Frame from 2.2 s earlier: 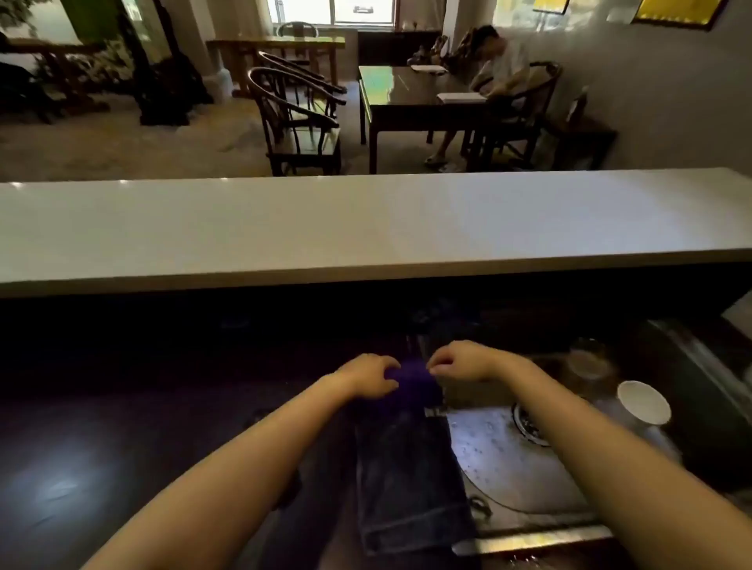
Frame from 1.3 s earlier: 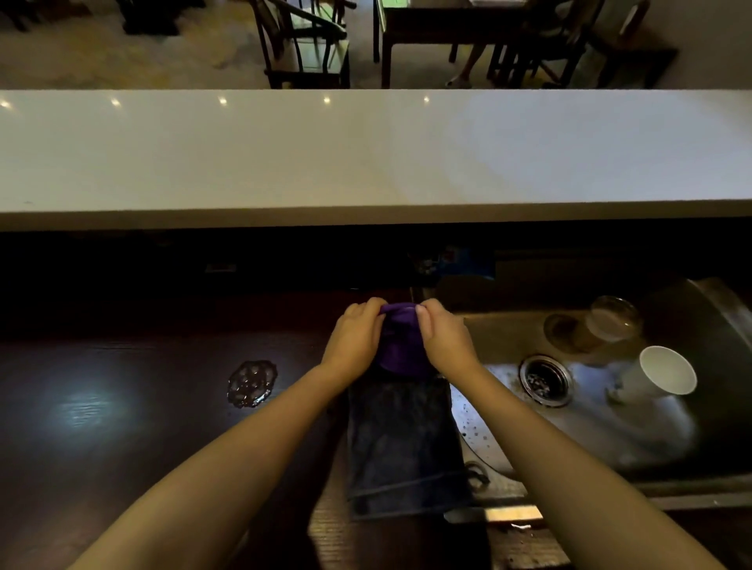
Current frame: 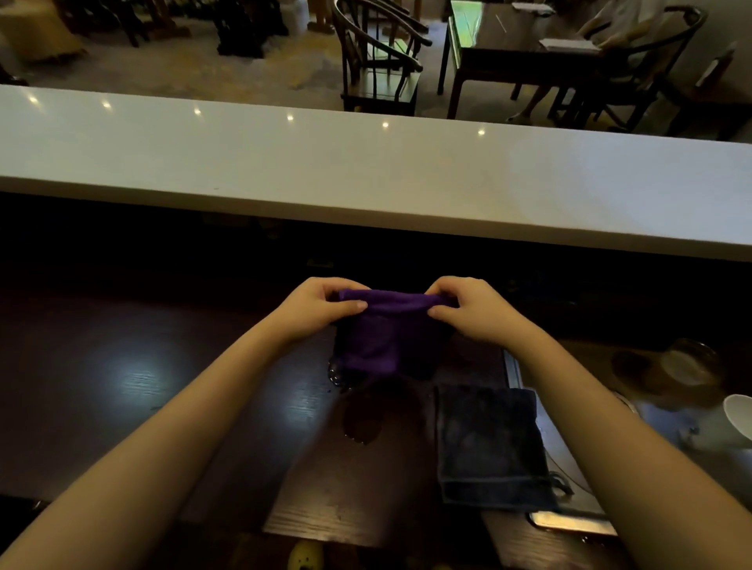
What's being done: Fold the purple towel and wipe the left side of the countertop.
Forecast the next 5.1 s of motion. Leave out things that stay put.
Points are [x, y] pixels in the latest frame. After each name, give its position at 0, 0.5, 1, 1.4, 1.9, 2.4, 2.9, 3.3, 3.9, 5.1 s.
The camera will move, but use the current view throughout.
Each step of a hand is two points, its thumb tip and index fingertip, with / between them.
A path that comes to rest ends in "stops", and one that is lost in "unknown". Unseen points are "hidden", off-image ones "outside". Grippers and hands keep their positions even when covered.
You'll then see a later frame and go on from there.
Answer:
purple towel: [390, 334] [366, 332] [350, 388] [369, 424] [381, 348] [324, 388] [313, 425] [287, 324] [219, 372] [159, 315]
left hand: [363, 305]/[375, 292] [329, 331]/[344, 324] [270, 370]/[277, 350] [258, 388]/[254, 356] [258, 387]/[254, 356] [256, 386]/[255, 356] [228, 394]/[234, 361] [175, 398]/[183, 364] [128, 424]/[139, 387] [77, 437]/[82, 399]
right hand: [429, 307]/[421, 302] [396, 347]/[392, 341] [325, 403]/[346, 370] [328, 450]/[339, 400] [349, 355]/[363, 322] [286, 405]/[298, 363] [272, 449]/[283, 401] [251, 326]/[271, 296] [183, 388]/[195, 349] [121, 325]/[136, 295]

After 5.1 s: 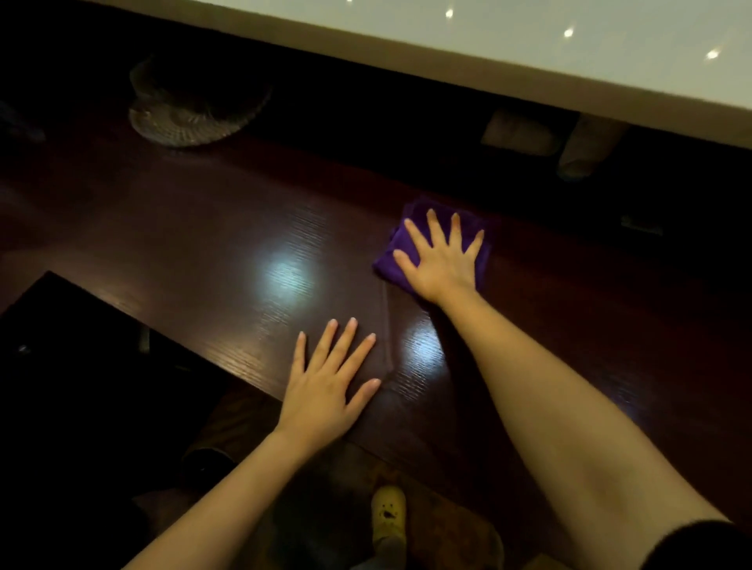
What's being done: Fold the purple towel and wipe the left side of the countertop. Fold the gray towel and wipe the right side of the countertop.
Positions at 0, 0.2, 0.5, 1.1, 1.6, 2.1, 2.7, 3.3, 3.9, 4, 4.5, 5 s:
purple towel: [434, 250] [433, 247] [396, 313] [373, 410] [400, 436] [571, 541] outside outside outside outside outside outside
left hand: [374, 379]/[369, 334] [372, 375]/[365, 328] [337, 355]/[323, 311] [335, 402]/[329, 354] [387, 431]/[384, 387] [574, 523]/[550, 481] outside outside outside outside outside outside
right hand: [396, 253]/[409, 220] [393, 249]/[408, 217] [354, 323]/[365, 282] [382, 409]/[381, 359] [415, 440]/[412, 412] [597, 516]/[592, 497] outside outside outside outside outside outside

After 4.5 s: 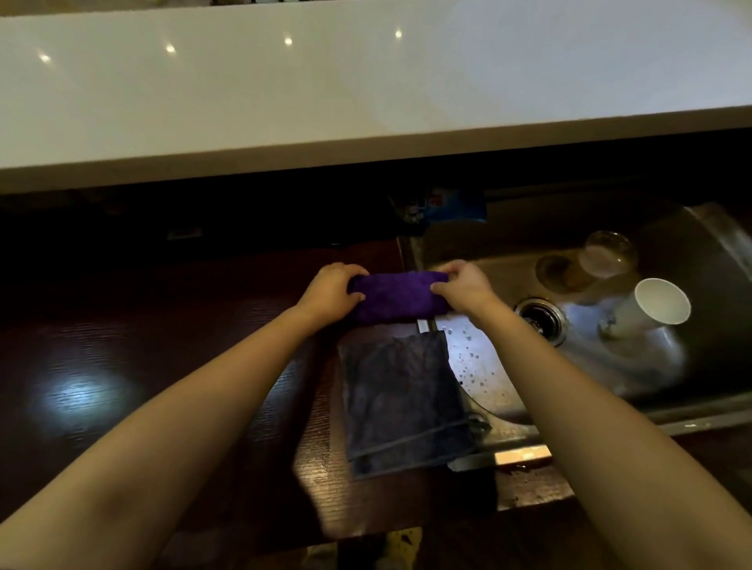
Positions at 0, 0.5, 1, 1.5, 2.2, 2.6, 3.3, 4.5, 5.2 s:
purple towel: [398, 296] [390, 283] stops
gray towel: [403, 402] [403, 402] [388, 401] [303, 337] [299, 417] [307, 445] [286, 339] [242, 310] [26, 349]
left hand: [362, 296]/[365, 272] [372, 342]/[372, 311] [351, 372]/[346, 361] [258, 365]/[261, 344] [190, 392]/[197, 353] [194, 379]/[185, 334] [194, 379]/[185, 333] [63, 424]/[65, 376] outside
right hand: [432, 286]/[434, 275] [429, 285]/[445, 272] [404, 354]/[404, 351] [350, 338]/[340, 324] [248, 434]/[272, 376] [238, 455]/[265, 393] [238, 347]/[244, 300] [189, 312]/[216, 270] outside

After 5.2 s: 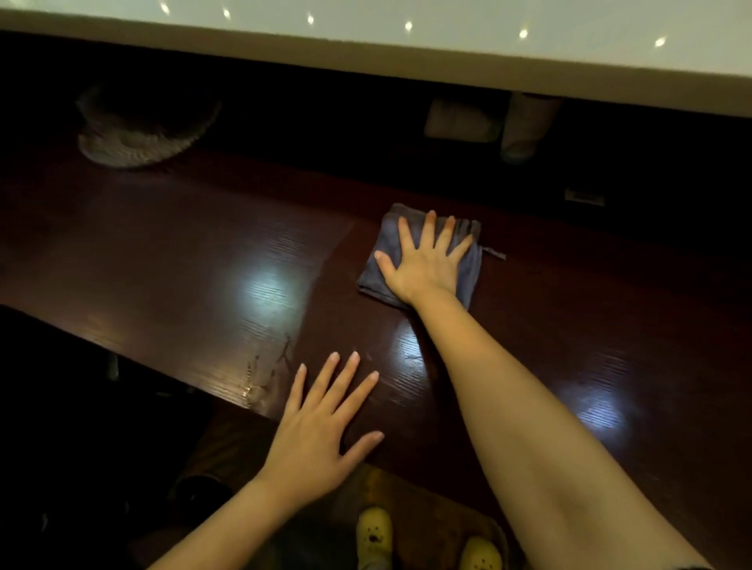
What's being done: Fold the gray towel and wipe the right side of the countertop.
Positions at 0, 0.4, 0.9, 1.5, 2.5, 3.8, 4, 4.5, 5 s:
gray towel: [423, 259] [382, 298] [544, 375] [557, 475] [297, 369] [380, 344] [374, 387] [374, 390] [371, 253]
left hand: [380, 430]/[373, 370] [363, 450]/[360, 390] [364, 468]/[363, 405] [363, 472]/[364, 405] [214, 363]/[207, 328] [338, 349]/[353, 342] [308, 401]/[342, 417] [305, 321]/[305, 285] [301, 320]/[303, 287]
right hand: [377, 252]/[405, 214] [341, 309]/[343, 264] [501, 382]/[491, 323] [502, 444]/[548, 397] [246, 369]/[274, 318] [424, 368]/[414, 340] [356, 452]/[378, 393] [326, 395]/[342, 334] [337, 248]/[346, 214]

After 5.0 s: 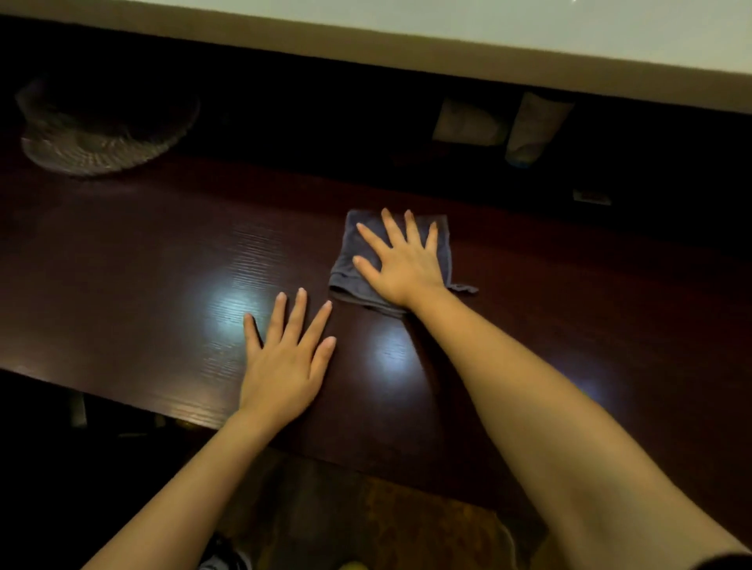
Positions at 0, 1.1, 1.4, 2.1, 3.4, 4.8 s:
gray towel: [391, 262] [526, 451] [508, 322] [560, 297] [728, 378] outside
left hand: [331, 340]/[325, 303] [452, 398]/[440, 345] [450, 398]/[436, 346] [449, 400]/[438, 347] [643, 454]/[625, 394] [675, 457]/[623, 392]
right hand: [356, 258]/[362, 222] [488, 448]/[487, 393] [477, 313]/[481, 277] [535, 286]/[541, 254] [695, 357]/[705, 319] outside

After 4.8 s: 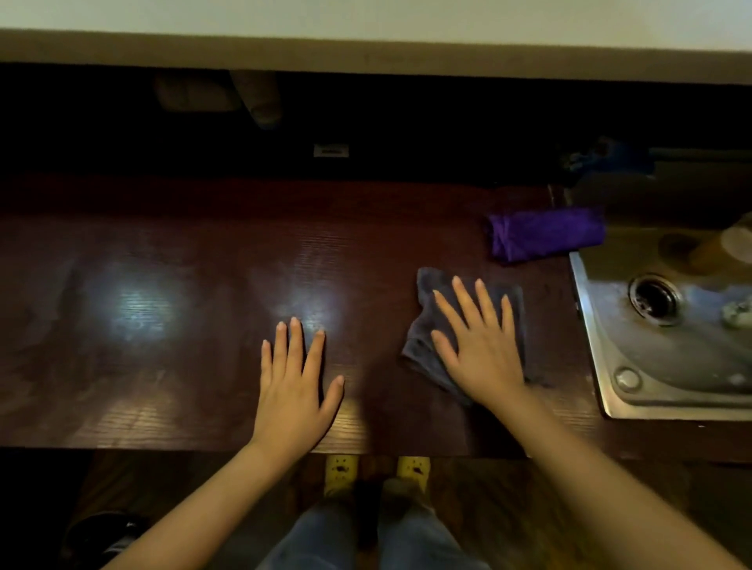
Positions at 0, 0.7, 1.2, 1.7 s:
gray towel: [465, 334] [402, 414] [554, 367] [569, 345]
left hand: [339, 375]/[317, 330] [398, 372]/[371, 331] [533, 344]/[523, 315] [524, 366]/[532, 351]
right hand: [436, 334]/[440, 295] [427, 410]/[438, 352] [570, 365]/[583, 353] [605, 379]/[602, 365]

